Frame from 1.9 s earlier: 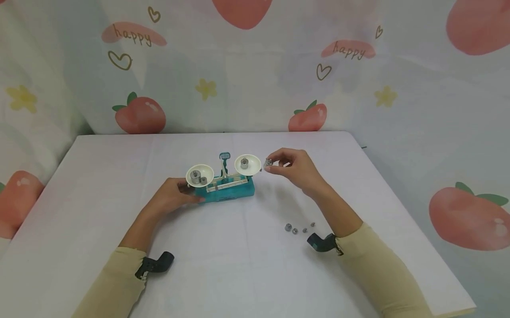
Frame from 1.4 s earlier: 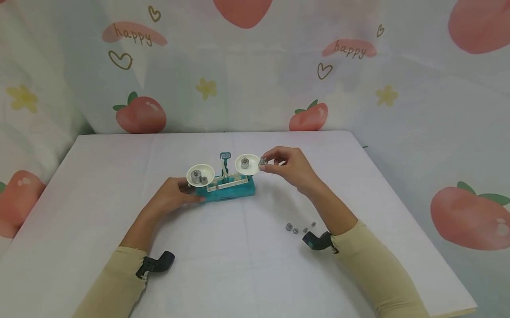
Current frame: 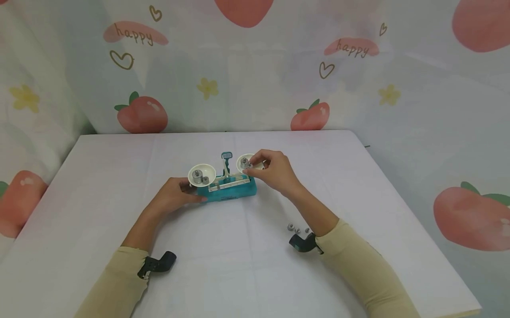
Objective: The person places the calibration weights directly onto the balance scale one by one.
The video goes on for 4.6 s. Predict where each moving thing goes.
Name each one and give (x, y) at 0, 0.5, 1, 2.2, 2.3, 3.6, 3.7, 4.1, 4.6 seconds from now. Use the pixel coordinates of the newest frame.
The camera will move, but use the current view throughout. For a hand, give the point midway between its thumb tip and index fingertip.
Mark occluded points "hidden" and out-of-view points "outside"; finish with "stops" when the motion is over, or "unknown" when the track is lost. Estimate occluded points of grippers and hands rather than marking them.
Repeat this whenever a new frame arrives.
right hand: (256, 167) (256, 167) (259, 167) (270, 172) (272, 173) (295, 214) (297, 217) (301, 221) (300, 225)

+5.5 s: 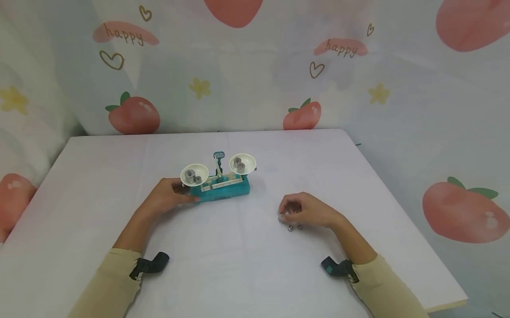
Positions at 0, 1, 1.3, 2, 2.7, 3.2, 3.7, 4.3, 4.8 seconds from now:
medium silver calibration weight: (282, 217) (281, 216) (281, 215) (280, 210) (279, 197) (271, 176) (260, 166) (250, 162) (245, 161)
right hand: (290, 217) (288, 219) (288, 217) (288, 213) (287, 198) (278, 176) (268, 166) (258, 161) (254, 161)

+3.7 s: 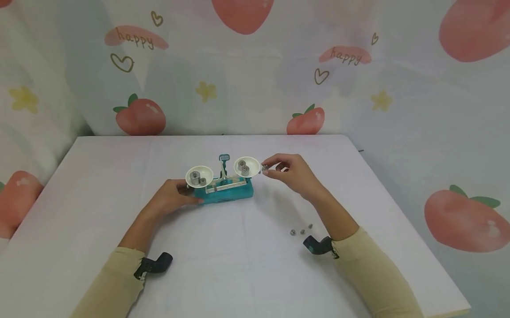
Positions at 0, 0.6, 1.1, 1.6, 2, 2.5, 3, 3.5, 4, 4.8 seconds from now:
medium silver calibration weight: (265, 169) (254, 165) (249, 164) stops
right hand: (272, 169) (262, 164) (258, 164) (257, 164) (256, 164) (256, 164) (271, 162) (285, 178) (289, 187) (299, 219)

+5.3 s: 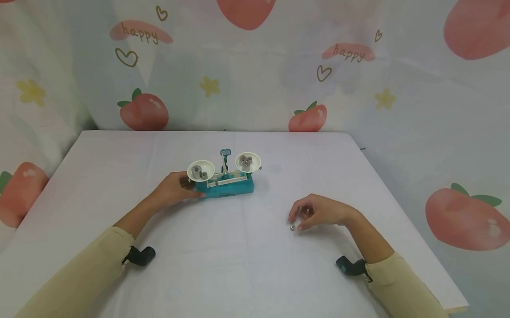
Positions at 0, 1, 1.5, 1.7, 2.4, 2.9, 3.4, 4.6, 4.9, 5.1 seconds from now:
small silver calibration weight: (292, 228) (293, 227) (292, 222) (293, 218) (289, 203) (281, 185) (275, 171) (258, 161) stops
right hand: (303, 226) (302, 229) (301, 223) (301, 221) (298, 205) (290, 186) (283, 172) (266, 162) stops

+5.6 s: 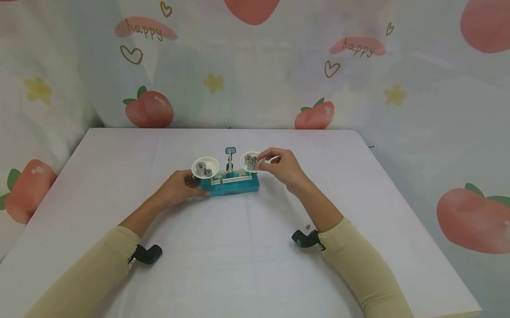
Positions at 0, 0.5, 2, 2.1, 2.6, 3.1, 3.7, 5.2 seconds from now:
right hand: (267, 162) (267, 163) (281, 173) (284, 178) (301, 196) (320, 210) (326, 219) (326, 222)

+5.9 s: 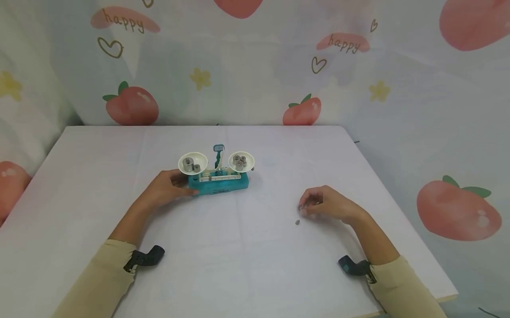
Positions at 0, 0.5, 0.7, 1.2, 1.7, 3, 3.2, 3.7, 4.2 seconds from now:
tiny silver calibration weight: (301, 208) (299, 192) (298, 188) (290, 176) (274, 166) (249, 161) stops
right hand: (311, 210) (307, 194) (306, 190) (297, 178) (282, 167) (257, 161) (257, 161) (259, 160) (269, 164)

